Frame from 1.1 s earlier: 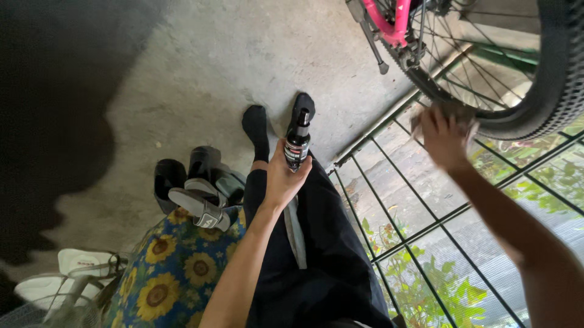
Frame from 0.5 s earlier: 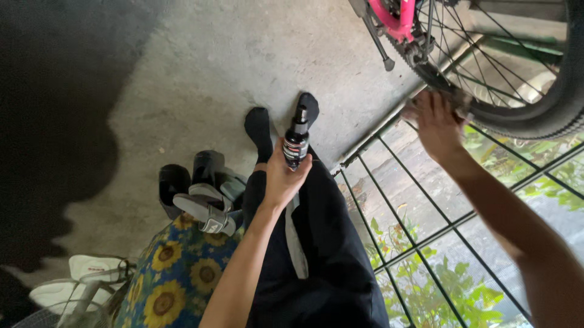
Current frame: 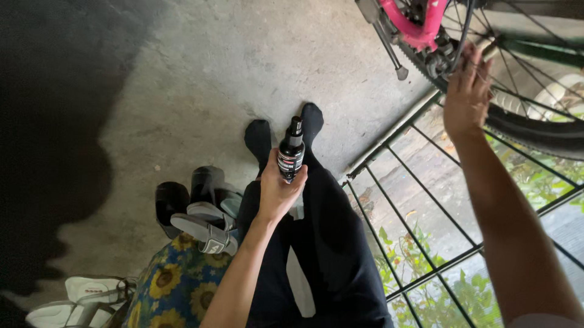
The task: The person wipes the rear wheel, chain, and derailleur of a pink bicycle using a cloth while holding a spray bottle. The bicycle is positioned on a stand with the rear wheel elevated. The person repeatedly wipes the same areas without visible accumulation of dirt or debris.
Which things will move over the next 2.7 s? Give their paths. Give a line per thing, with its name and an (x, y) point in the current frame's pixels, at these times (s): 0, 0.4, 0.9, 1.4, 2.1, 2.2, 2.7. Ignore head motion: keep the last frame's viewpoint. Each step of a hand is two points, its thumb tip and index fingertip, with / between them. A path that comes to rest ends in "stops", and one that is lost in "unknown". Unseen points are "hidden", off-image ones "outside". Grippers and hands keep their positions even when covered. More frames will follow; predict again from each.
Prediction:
black spray bottle: (291, 154) (291, 150) (286, 147) (287, 144) (291, 141) (290, 141) (280, 164)
brownish cleaning cloth: (471, 64) (432, 73) (477, 95) (444, 99) (422, 100) (422, 98) (371, 42)
left hand: (306, 167)/(293, 154) (303, 161)/(291, 150) (298, 161)/(287, 147) (300, 156)/(289, 144) (303, 156)/(291, 144) (302, 156)/(291, 144) (294, 175)/(281, 165)
right hand: (458, 88)/(464, 61) (435, 100)/(436, 83) (471, 106)/(486, 84) (467, 85)/(460, 78) (445, 94)/(436, 80) (441, 91)/(433, 76) (401, 79)/(388, 56)

